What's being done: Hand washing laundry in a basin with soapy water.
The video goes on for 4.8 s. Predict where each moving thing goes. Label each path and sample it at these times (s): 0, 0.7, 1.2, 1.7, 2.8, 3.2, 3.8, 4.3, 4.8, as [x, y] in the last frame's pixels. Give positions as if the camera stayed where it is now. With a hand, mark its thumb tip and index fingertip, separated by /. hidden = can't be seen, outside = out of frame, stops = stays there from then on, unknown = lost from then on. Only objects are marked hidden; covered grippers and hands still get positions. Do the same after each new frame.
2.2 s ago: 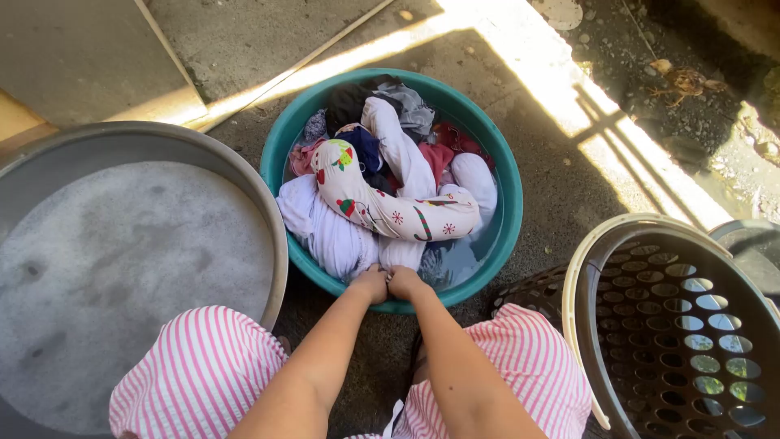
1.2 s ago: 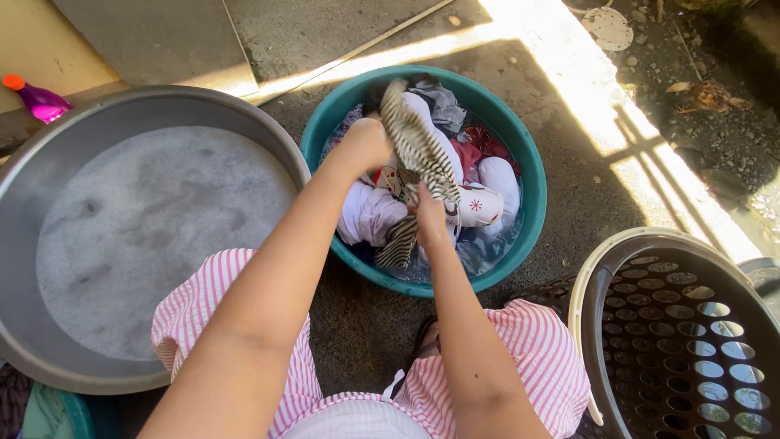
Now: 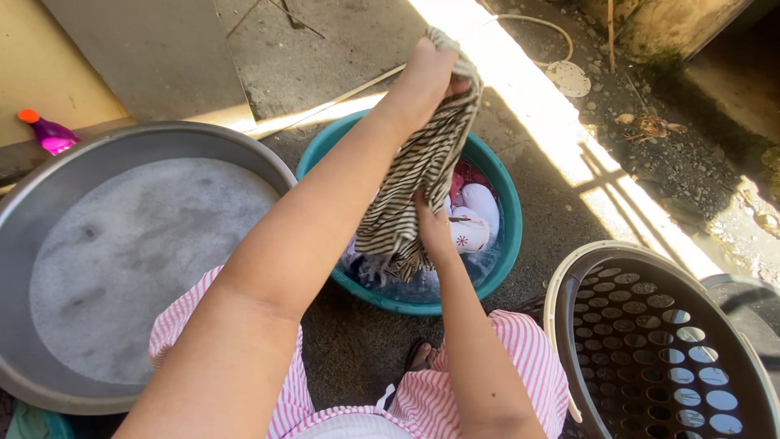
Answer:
black and cream striped shorts: [412, 177] [421, 223] [406, 212] [414, 143] [402, 282] [402, 264] [405, 203] [460, 123] [411, 195]
left hand: [457, 50]/[459, 55] [395, 232]/[384, 229] [456, 143]/[461, 128] outside [362, 290]/[358, 292] [363, 286]/[359, 291] [451, 127]/[449, 104] outside [303, 159]/[310, 164]
right hand: [411, 194]/[417, 184] [482, 201]/[443, 187] [403, 219]/[440, 196] [585, 102]/[568, 89] [394, 294]/[397, 292] [392, 296]/[397, 296] [410, 135]/[452, 119] [373, 226]/[433, 199] [498, 126]/[500, 127]

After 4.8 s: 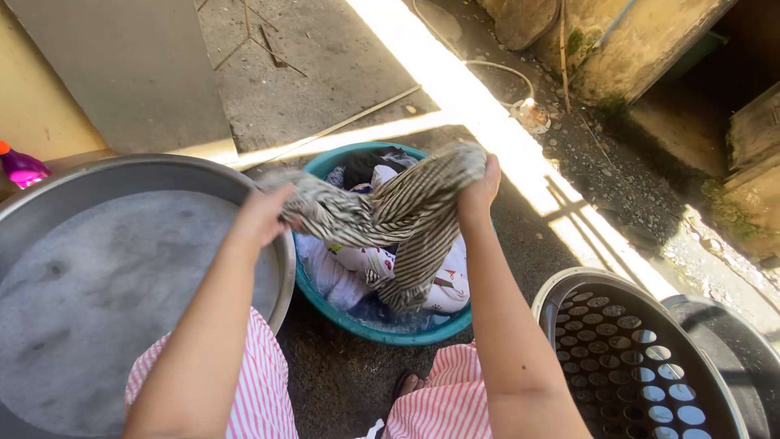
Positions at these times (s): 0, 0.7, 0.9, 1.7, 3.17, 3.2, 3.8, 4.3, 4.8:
black and cream striped shorts: [396, 217] [376, 182] [397, 189] [379, 205] [383, 211] [382, 212] [386, 264] [376, 254] [598, 263]
left hand: [295, 184]/[300, 189] [451, 131]/[406, 107] [470, 149]/[429, 123] [349, 183]/[362, 181] [383, 173]/[404, 190] [387, 174]/[407, 189] [416, 260]/[415, 260] [401, 245]/[388, 236] [606, 209]/[599, 217]
right hand: [473, 156]/[475, 156] [368, 261]/[428, 214] [401, 225]/[412, 206] [404, 225]/[389, 215] [368, 234]/[401, 171] [368, 243]/[395, 172] [359, 329]/[340, 313] [337, 311]/[336, 304] [591, 319]/[632, 301]

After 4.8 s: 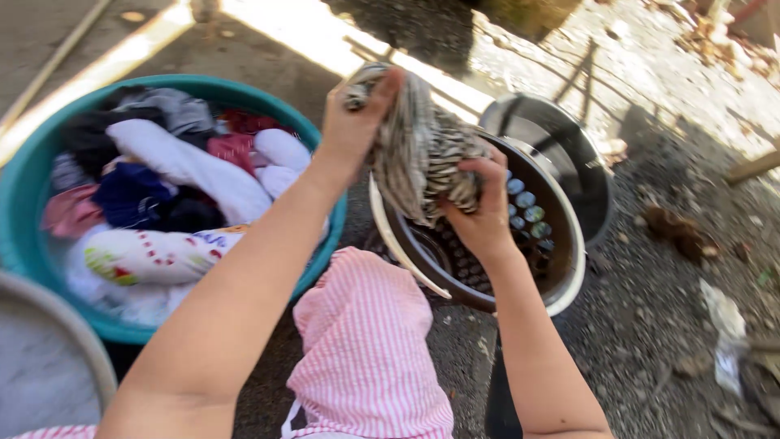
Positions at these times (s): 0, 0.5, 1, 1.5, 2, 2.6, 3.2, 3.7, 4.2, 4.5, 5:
black and cream striped shorts: [417, 146] [425, 226] hidden hidden hidden hidden hidden hidden hidden hidden hidden
plain navy cloth: hidden hidden hidden [257, 254] [188, 194] [236, 230] [208, 228] [204, 238] [422, 140] hidden hidden
white Christmas-print cloth: [177, 255] [177, 255] [213, 253] [220, 264] [220, 264] [220, 264] [220, 264] [220, 264] [220, 264] [220, 264] [195, 259]
left hand: [396, 80]/[399, 90] [408, 195]/[390, 141] [269, 288]/[268, 278] [264, 213]/[254, 213] [102, 193]/[142, 189] [240, 236]/[223, 225] [160, 198]/[165, 215] [164, 216]/[187, 218] [393, 124]/[372, 103] [320, 201]/[298, 158] [189, 278]/[165, 269]
right hand: [439, 199]/[462, 167] [449, 233]/[465, 200] [272, 261]/[268, 249] [250, 295]/[258, 272] [198, 177]/[181, 179] [210, 196]/[179, 230] [201, 197]/[200, 198] [177, 234]/[200, 227] [417, 153]/[471, 113] [392, 163]/[417, 127] [214, 211]/[223, 191]

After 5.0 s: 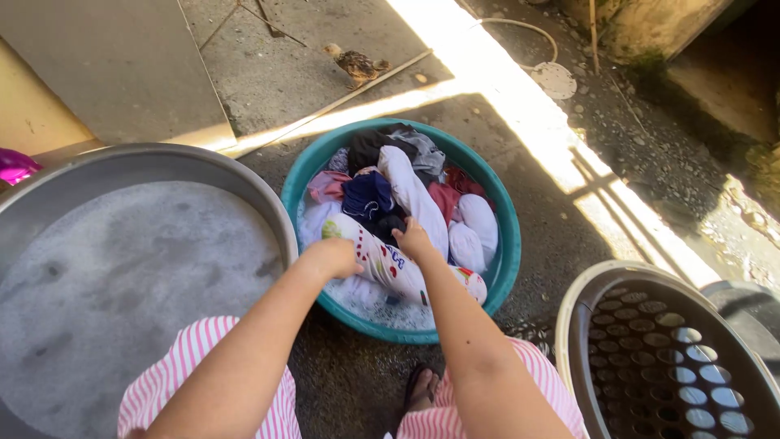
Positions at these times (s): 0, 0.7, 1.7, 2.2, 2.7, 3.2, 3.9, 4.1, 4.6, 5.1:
small black garment: [389, 228] [383, 205] [371, 263] [368, 260] [419, 183] [405, 211] [433, 254] [424, 244] [402, 230] [474, 232]
white Christmas-print cloth: [390, 265] [393, 270] [419, 265] [414, 260] [474, 275] stops
left hand: [361, 270]/[348, 253] [370, 246]/[361, 189] [383, 298]/[381, 302] [395, 280]/[394, 281] [425, 146]/[383, 126] [378, 195]/[393, 200] [457, 263]/[446, 252] [437, 228]/[433, 234] [375, 205]/[396, 215] [458, 198]/[465, 203]
right hand: [394, 229]/[407, 218] [400, 184]/[408, 177] [388, 297]/[393, 270] [422, 270]/[420, 261] [423, 213]/[418, 206] [420, 221]/[401, 220] [441, 224]/[414, 230] [430, 226]/[416, 231] [412, 213]/[412, 216] [460, 244]/[491, 230]

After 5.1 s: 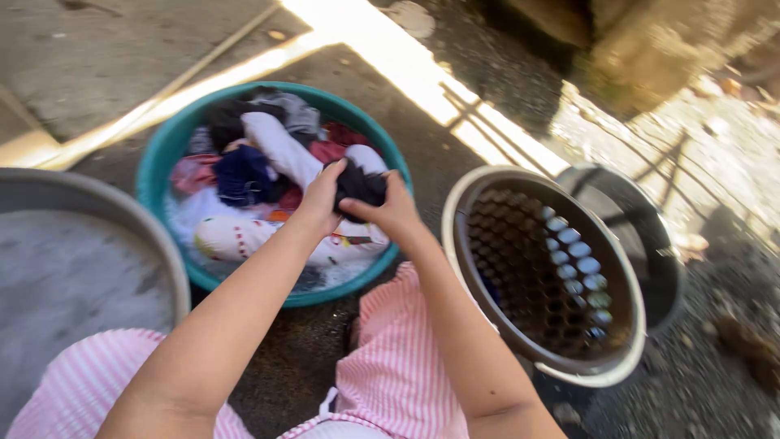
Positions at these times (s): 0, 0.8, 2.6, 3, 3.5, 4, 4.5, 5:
navy garment with white trim: [246, 176] [275, 175] [301, 205] [265, 191] [309, 202] [282, 212] [319, 210] [500, 269]
left hand: [339, 160]/[350, 164] [311, 212]/[303, 210] [271, 179]/[295, 183] [267, 180]/[255, 170] [319, 196]/[315, 195] [264, 182]/[271, 191] [293, 178]/[317, 183] [433, 186]/[421, 174]
right hand: [346, 205]/[376, 184] [310, 219]/[318, 206] [316, 201]/[307, 187] [301, 196]/[263, 219] [324, 193]/[307, 198] [291, 197]/[297, 204] [332, 191]/[343, 193] [521, 175]/[582, 165]

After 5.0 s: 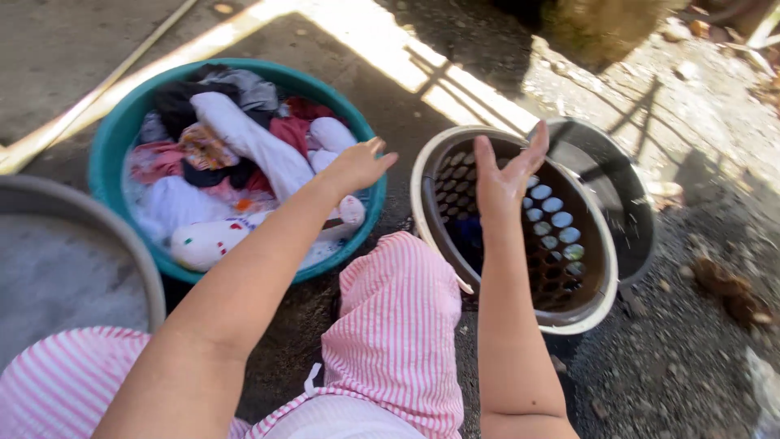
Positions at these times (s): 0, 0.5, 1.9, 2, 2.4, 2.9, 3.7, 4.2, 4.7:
white Christmas-print cloth: [250, 235] [271, 239] [212, 189] [211, 170] [187, 151] [138, 137] outside [65, 164] [85, 156]
left hand: [392, 159]/[380, 148] [240, 278]/[238, 232] [241, 137]/[243, 140] [237, 130]/[240, 129] [171, 156]/[158, 141] [159, 152]/[151, 119] [110, 123]/[100, 95] [73, 134]/[105, 116] [103, 117]/[144, 116]
right hand: [475, 139]/[536, 120] [300, 270]/[304, 220] [246, 239]/[281, 166] [237, 205]/[284, 152] [256, 164]/[285, 135] [228, 199]/[239, 166] [242, 199]/[234, 244] [248, 127]/[222, 122] [252, 121]/[246, 81]

